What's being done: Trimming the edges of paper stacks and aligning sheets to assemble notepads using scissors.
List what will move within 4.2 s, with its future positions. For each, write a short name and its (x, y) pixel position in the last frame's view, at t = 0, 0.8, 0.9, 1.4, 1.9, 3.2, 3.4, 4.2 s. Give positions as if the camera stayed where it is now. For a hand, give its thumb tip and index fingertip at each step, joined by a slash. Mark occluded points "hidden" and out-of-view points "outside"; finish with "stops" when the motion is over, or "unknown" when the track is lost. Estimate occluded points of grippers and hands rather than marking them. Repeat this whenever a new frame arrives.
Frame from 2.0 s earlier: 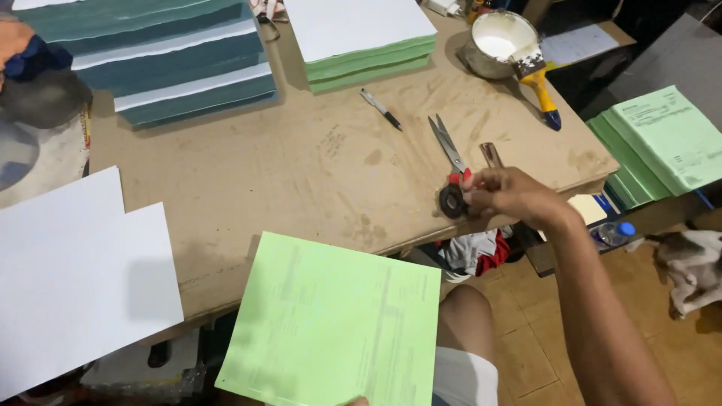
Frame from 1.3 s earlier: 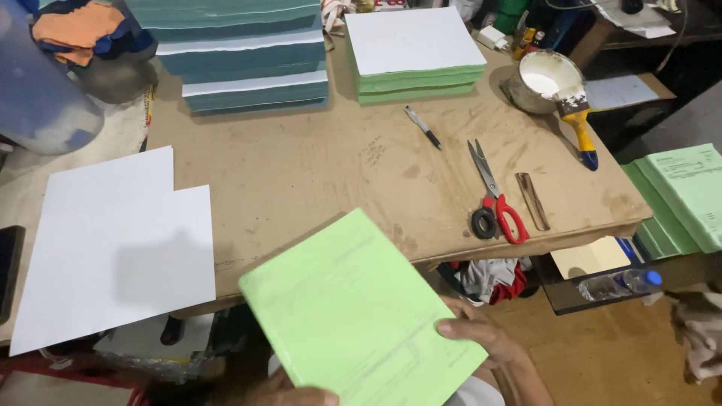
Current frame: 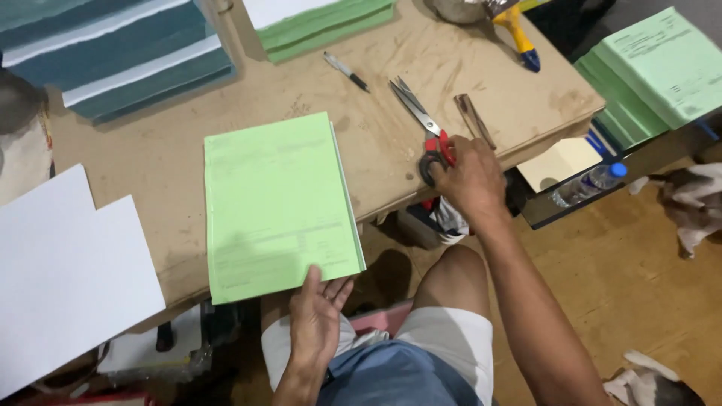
green paper pad: (280, 206) (304, 222) (303, 221) (307, 216) (307, 215) (306, 219) (306, 220) (317, 264)
red and black scissors: (432, 133) (443, 299) (441, 296) (435, 318) (421, 311) (419, 319) (421, 319) (422, 329)
left hand: (313, 271)/(320, 248) (313, 276)/(334, 262) (327, 274)/(339, 261) (348, 283)/(350, 282) (370, 277)/(368, 276) (357, 285)/(359, 292) (328, 286)/(332, 279) (343, 326)/(333, 316)
right hand: (433, 165)/(446, 158) (430, 338)/(436, 326) (433, 338)/(432, 327) (438, 362)/(425, 362) (429, 353)/(420, 364) (413, 359)/(426, 369) (418, 358)/(425, 369) (409, 359)/(424, 372)

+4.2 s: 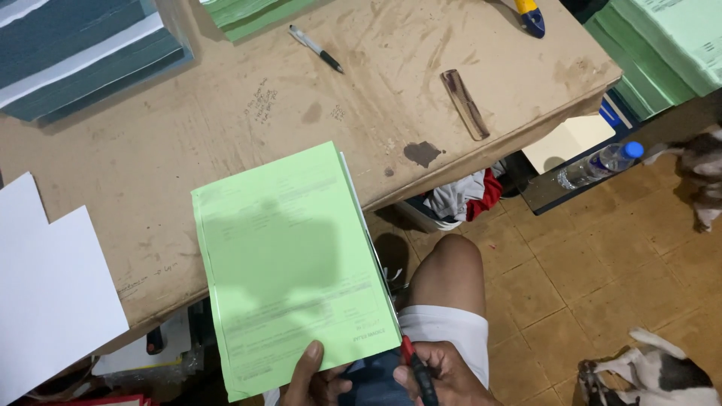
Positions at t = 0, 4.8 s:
red and black scissors: (405, 344) (428, 280)
right hand: (394, 371)/(410, 384) (401, 313)/(397, 313)

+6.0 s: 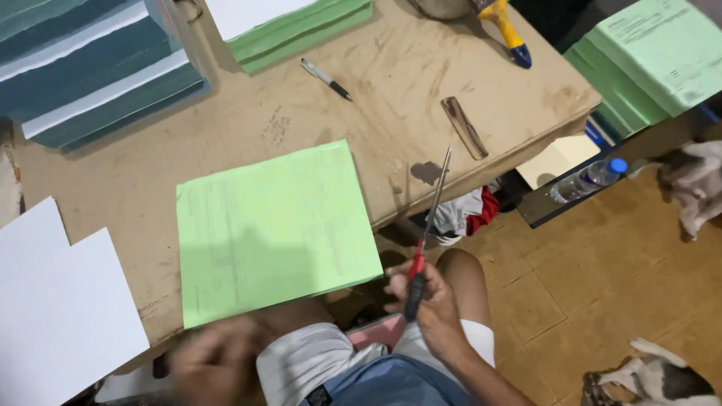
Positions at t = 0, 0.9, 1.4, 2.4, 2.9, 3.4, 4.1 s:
green paper pad: (276, 231) (289, 243) (288, 243) (288, 246) (284, 247) (296, 285) (295, 285)
red and black scissors: (422, 248) (431, 332) (416, 336) (409, 333) (413, 338) (421, 337) (422, 341)
left hand: (247, 323)/(243, 334) (349, 291)/(359, 290) (356, 291)/(360, 296) (354, 288)/(362, 293) (300, 298)/(322, 308) (325, 331)/(319, 310) (321, 331)/(313, 312)
right hand: (393, 285)/(400, 271) (433, 374)/(429, 378) (424, 370)/(413, 380) (403, 370)/(416, 382) (404, 370)/(414, 380) (414, 373)/(429, 389) (417, 381)/(433, 393)

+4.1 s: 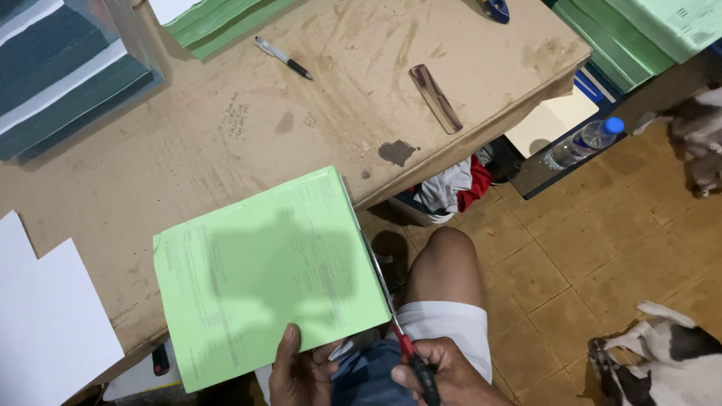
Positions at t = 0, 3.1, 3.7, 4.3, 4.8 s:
green paper pad: (271, 279) hidden (273, 322) (191, 227) (172, 187)
red and black scissors: (399, 330) (401, 88) (397, 92) stops
right hand: (395, 371)/(412, 382) (408, 107)/(410, 110) (392, 202)/(363, 219) (228, 307)/(238, 310) (327, 214)/(330, 209)

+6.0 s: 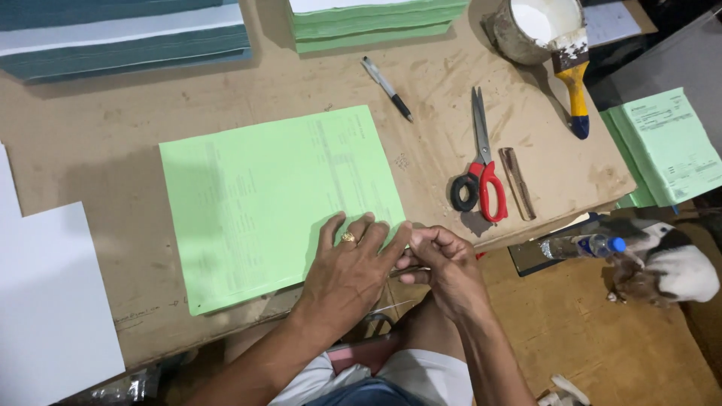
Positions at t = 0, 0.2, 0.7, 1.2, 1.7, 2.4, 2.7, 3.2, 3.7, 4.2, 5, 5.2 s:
white paper sheet: (51, 304) (51, 304) (51, 304) (51, 304) (24, 305) (78, 299) (292, 370) (399, 125) (324, 155) (306, 177) (294, 196) (294, 196)
left hand: (386, 261)/(404, 234) (388, 261)/(407, 233) (365, 262)/(362, 240) (222, 310)/(216, 305) outside outside (145, 378)/(106, 319) (209, 332)/(174, 297) (209, 318)/(188, 284) (217, 312)/(193, 293) (216, 307)/(202, 296) (216, 306)/(201, 297)
right hand: (411, 237)/(407, 239) (414, 240)/(406, 241) (417, 231)/(415, 229) (423, 223)/(431, 228) (434, 214)/(433, 211) outside/(254, 405) (320, 359)/(346, 360) (448, 154)/(453, 134) (372, 158)/(406, 162) (361, 163)/(371, 157) (384, 182)/(386, 145) (383, 185)/(387, 148)

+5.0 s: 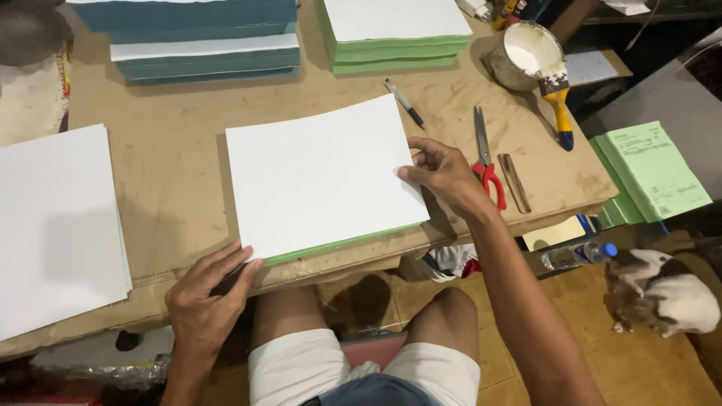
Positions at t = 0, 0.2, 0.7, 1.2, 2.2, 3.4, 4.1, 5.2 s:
flat wooden stick: (514, 183) (514, 183) (514, 183) (514, 183) (514, 183) (509, 176) (296, 247) (290, 244)
left hand: (258, 263)/(249, 250) (258, 263)/(248, 251) (261, 266)/(249, 249) (288, 262)/(281, 245) (255, 262)/(258, 260) (244, 253)/(246, 248) (257, 263)/(248, 196) (253, 272)/(247, 199)
right hand: (401, 171)/(402, 144) (400, 172)/(403, 146) (416, 230)/(412, 218) (436, 233)/(412, 215) (420, 227)/(411, 219) (519, 187)/(534, 167) (318, 291)/(305, 244) (299, 287)/(288, 248)

